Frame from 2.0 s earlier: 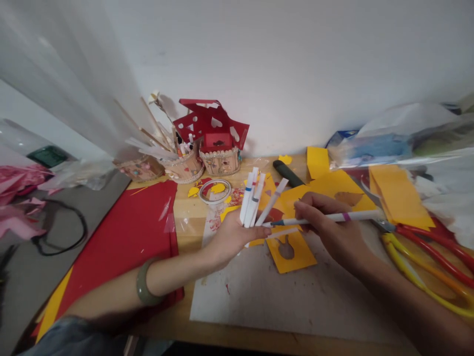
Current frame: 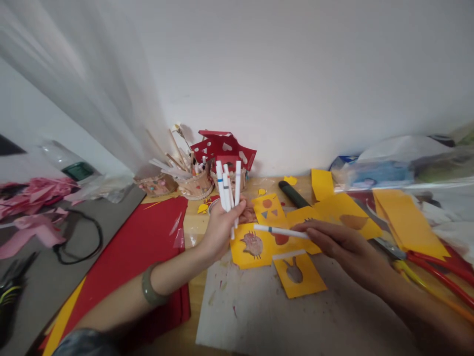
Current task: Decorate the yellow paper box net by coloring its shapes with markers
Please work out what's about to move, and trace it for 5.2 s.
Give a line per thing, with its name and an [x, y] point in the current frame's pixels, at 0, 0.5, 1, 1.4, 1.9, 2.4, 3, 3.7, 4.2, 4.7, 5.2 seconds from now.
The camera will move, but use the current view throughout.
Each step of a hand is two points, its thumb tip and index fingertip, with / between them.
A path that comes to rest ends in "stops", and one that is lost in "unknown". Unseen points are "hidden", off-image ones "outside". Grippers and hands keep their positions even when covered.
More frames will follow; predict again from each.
bunch of white markers: [229, 194] [232, 202] [236, 203] [237, 207] [247, 216] [251, 220] [257, 225] [266, 221] [263, 225] [264, 233] [267, 239]
white marker with blue and purple bands: [284, 232] [258, 261] [258, 258] [298, 215] [297, 214] [287, 222] [282, 231] [286, 239] [283, 246] [280, 259] [291, 265]
white marker with red bands: hidden hidden hidden hidden hidden hidden hidden hidden [282, 226] [280, 235] [286, 236]
left hand: [251, 204]/[249, 203] [251, 205]/[249, 207] [252, 206]/[251, 209] [254, 207]/[262, 209] [263, 218]/[273, 214] [267, 224]/[278, 218] [275, 233]/[283, 234] [285, 249]/[287, 234] [283, 250]/[283, 238] [284, 260]/[285, 256] [283, 271]/[288, 264]
right hand: [301, 234]/[285, 236] [272, 270]/[266, 272] [276, 254]/[272, 267] [296, 218]/[294, 224] [291, 224]/[289, 225] [283, 232]/[286, 234] [277, 241]/[283, 243] [296, 222]/[294, 214] [288, 227]/[281, 220] [288, 226]/[285, 225] [297, 219]/[294, 225]

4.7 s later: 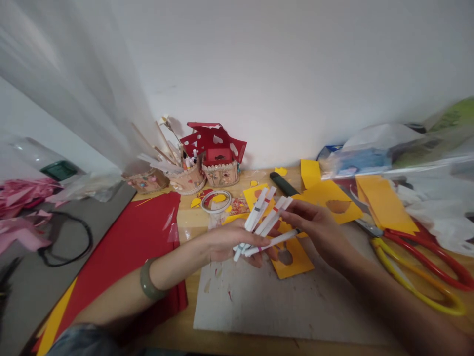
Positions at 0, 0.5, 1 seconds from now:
white marker with blue and purple bands: [272, 242] [281, 247] [270, 228]
white marker with red bands: [271, 221] [277, 221] [304, 188]
left hand: [275, 243]/[276, 240] [274, 253]/[280, 247] [265, 235]/[267, 232]
right hand: [279, 212]/[275, 212] [287, 205]/[284, 211] [330, 178]/[327, 183]

